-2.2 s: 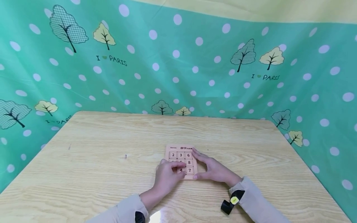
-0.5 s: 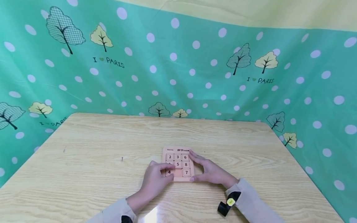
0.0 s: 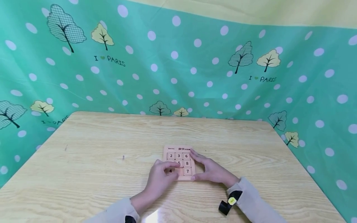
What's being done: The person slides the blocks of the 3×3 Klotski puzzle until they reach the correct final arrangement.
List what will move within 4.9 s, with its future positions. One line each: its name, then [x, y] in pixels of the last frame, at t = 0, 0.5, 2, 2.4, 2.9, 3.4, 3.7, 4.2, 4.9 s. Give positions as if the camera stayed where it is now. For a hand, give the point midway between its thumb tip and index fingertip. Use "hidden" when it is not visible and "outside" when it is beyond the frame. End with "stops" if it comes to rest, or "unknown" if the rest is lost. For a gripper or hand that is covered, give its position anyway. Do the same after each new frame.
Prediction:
wooden number 7 tile: [187, 171] [187, 171] [187, 171] [183, 171] [179, 171] stops
left hand: [177, 172] [188, 171] [190, 172] [186, 172] [182, 173] [180, 169] [181, 164] stops

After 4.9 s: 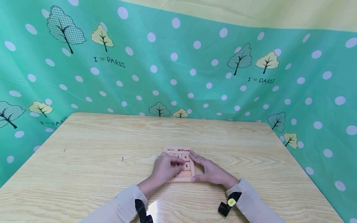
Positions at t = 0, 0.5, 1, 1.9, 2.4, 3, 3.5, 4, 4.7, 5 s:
wooden number 6 tile: [186, 157] [186, 157] [186, 157] [186, 157] [186, 157] [186, 157] [186, 157] [187, 164] stops
left hand: [182, 167] [183, 174] [182, 164] [182, 158] [182, 157] [182, 157] [182, 158] [183, 164] [174, 158] [174, 157]

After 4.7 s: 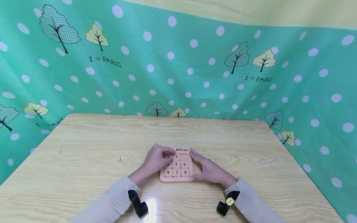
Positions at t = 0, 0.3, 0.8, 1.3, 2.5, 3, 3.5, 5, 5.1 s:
wooden number 3 tile: [176, 157] [176, 157] [179, 157] [184, 157] stops
wooden number 2 tile: [168, 157] [168, 157] hidden hidden [169, 157] [170, 157] [176, 157] stops
left hand: [172, 158] [172, 157] [174, 157] [179, 157] [164, 157] [165, 157] [171, 157] [165, 165] [165, 164]

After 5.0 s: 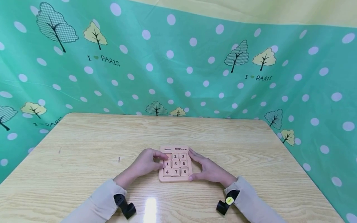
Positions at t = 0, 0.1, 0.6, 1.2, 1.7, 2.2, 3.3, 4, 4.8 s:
wooden number 4 tile: [167, 172] [167, 172] [167, 172] [167, 172] [167, 172] [167, 171] [167, 164] hidden hidden
wooden number 1 tile: [167, 164] [167, 164] [167, 159] stops
left hand: [164, 165] [164, 164] [164, 160] [164, 157] [164, 163] [163, 173] [165, 165] [174, 170] [179, 172]

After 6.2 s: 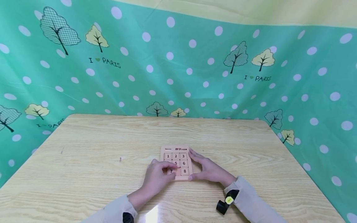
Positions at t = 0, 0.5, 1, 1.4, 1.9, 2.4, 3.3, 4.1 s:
left hand: [174, 173] [170, 173] [173, 173] [185, 174] [187, 172] [187, 172] [187, 172] [184, 173]

